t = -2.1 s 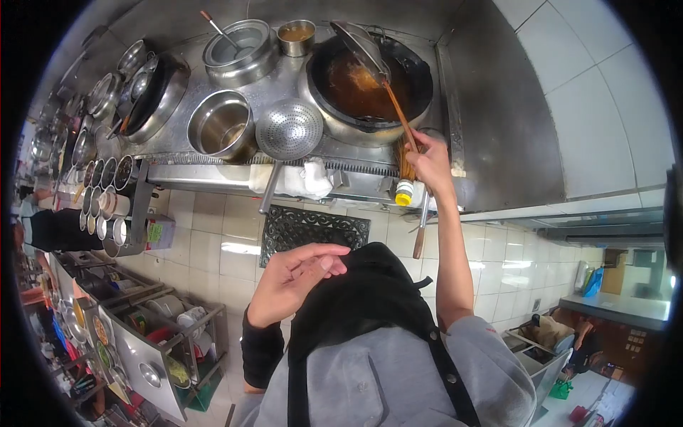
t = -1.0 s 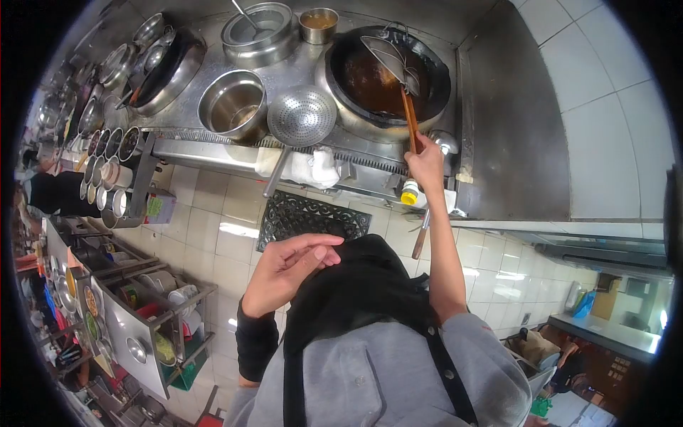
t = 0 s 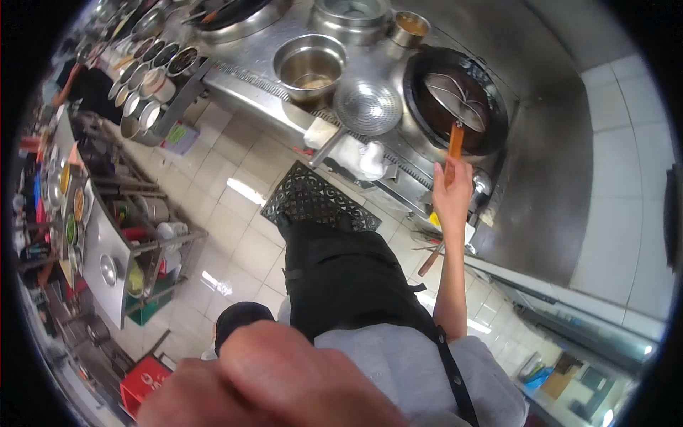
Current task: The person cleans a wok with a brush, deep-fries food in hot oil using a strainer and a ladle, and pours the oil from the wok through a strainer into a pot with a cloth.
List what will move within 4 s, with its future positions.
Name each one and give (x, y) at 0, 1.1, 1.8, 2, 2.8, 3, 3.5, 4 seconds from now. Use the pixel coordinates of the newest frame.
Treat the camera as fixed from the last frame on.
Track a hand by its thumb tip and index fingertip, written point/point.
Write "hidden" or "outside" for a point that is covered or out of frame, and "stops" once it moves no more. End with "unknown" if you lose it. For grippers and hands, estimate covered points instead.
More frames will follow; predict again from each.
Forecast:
left hand: outside (74, 336)/(79, 326) (47, 211)/(48, 203) (52, 215)/(51, 206) (58, 270)/(58, 265) (66, 275)/(66, 269) (88, 288)/(90, 284) (85, 282)/(87, 278)

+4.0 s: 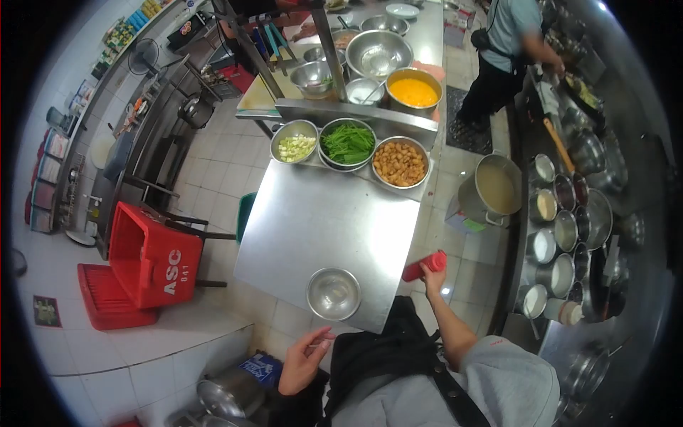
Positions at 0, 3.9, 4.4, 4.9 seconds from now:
red water bottle: (425, 266) hidden hidden outside

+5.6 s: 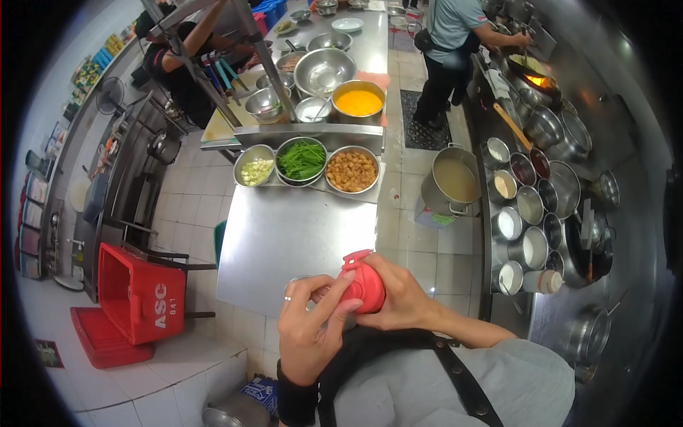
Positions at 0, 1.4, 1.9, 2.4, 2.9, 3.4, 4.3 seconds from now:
red water bottle: (363, 286) (376, 252) hidden hidden hidden hidden hidden
left hand: (342, 304)/(352, 286) (372, 313)/(380, 284) (362, 304)/(367, 276) (367, 306)/(372, 279) (453, 326)/(456, 321) (499, 375)/(503, 374) unknown
right hand: (356, 317)/(354, 268) (370, 262)/(377, 242) (347, 271)/(344, 257) (382, 287)/(382, 280) (422, 311)/(421, 308) (431, 338)/(431, 340) (378, 419)/(376, 419)

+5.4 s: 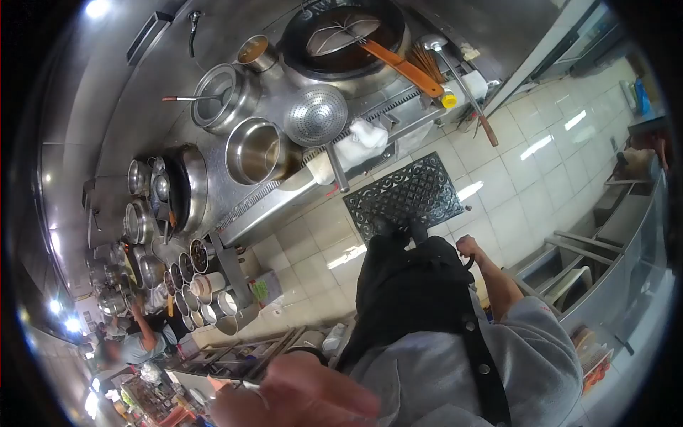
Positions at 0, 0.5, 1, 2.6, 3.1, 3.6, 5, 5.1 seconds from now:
mesh strainer with wooden handle: (361, 42) (361, 42) (361, 42) (361, 42) (361, 42) (361, 42) (375, 7) (371, 7)
left hand: (368, 404)/(387, 390) (360, 251)/(385, 179) (385, 110)/(377, 75) (396, 60)/(389, 40) unknown
right hand: (456, 252)/(456, 250) (444, 204)/(446, 203) (443, 150)/(441, 153) (439, 130)/(436, 134) (430, 159)/(435, 158) (432, 139)/(432, 144) (440, 51)/(431, 44) (441, 52)/(432, 45)

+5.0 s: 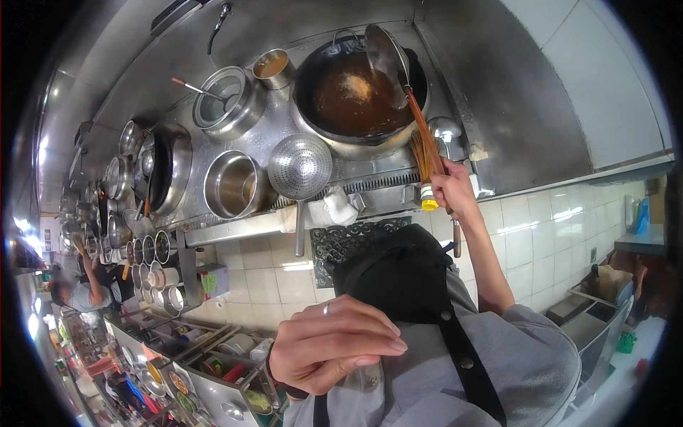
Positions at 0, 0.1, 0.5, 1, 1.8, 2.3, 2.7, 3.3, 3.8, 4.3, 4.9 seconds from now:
mesh strainer with wooden handle: (399, 81) (395, 80) (383, 70) (402, 73) (390, 76) (393, 76) (352, 85) (370, 88) (376, 89) (326, 87) (369, 103)
long steel ladle: (449, 155) (449, 155) (449, 155) (449, 155) (449, 155) (449, 155) (449, 155) (449, 155) (449, 155) (451, 176) (463, 121)
golden fried food piece: (356, 86) (356, 86) (356, 86) (356, 86) (356, 86) (356, 86) (356, 86) (356, 86) (356, 86) (356, 86) (438, 77)
left hand: (383, 361)/(394, 342) (385, 357)/(395, 339) (391, 351)/(402, 334) (387, 361)/(400, 345) (395, 342)/(409, 322) (393, 355)/(449, 323) outside (300, 265)/(354, 255) (395, 182)/(397, 177) (344, 165)/(344, 150) (366, 180)/(371, 162)
right hand: (432, 181)/(428, 166) (432, 184)/(428, 168) (430, 184)/(424, 164) (441, 179)/(435, 157) (436, 186)/(430, 170) (430, 179)/(429, 169) (403, 185)/(395, 168) (403, 190)/(401, 171) (400, 218)/(392, 231) (446, 234)/(452, 234) (465, 193)/(466, 188)

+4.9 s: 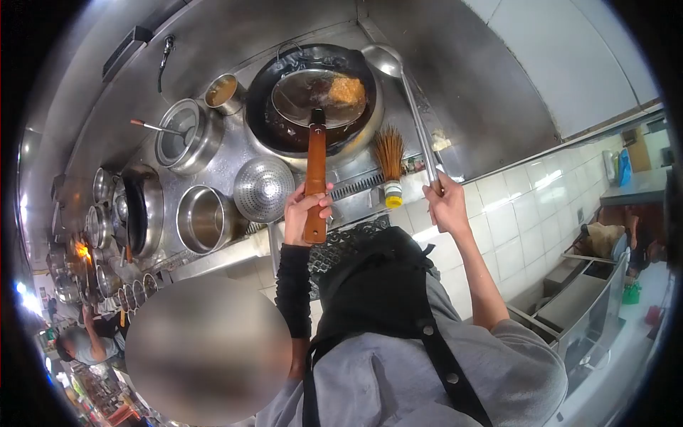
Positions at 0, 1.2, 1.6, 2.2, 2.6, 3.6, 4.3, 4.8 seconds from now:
mesh strainer with wooden handle: (316, 115) (263, 142) (260, 146) (269, 150) (276, 146) (282, 136) (269, 138) (243, 156)
long steel ladle: (414, 115) (358, 127) (365, 129) (360, 114) (356, 105) (350, 133) (348, 128) (347, 114)
golden fried food piece: (345, 91) (225, 163) (232, 158) (248, 150) (267, 138) (306, 107) (310, 99) (305, 103)
left hand: (320, 197)/(323, 177) (308, 239)/(303, 216) (306, 241)/(300, 219) (313, 244)/(308, 217) (316, 244)/(312, 219) (305, 229)/(305, 208) (305, 225)/(303, 209) (291, 253)/(284, 236)
right hand: (427, 190)/(427, 184) (417, 209)/(416, 188) (421, 206)/(420, 183) (416, 211)/(415, 186) (416, 206)/(412, 176) (382, 174)/(373, 173) (366, 167)/(362, 166) (363, 166)/(365, 165)

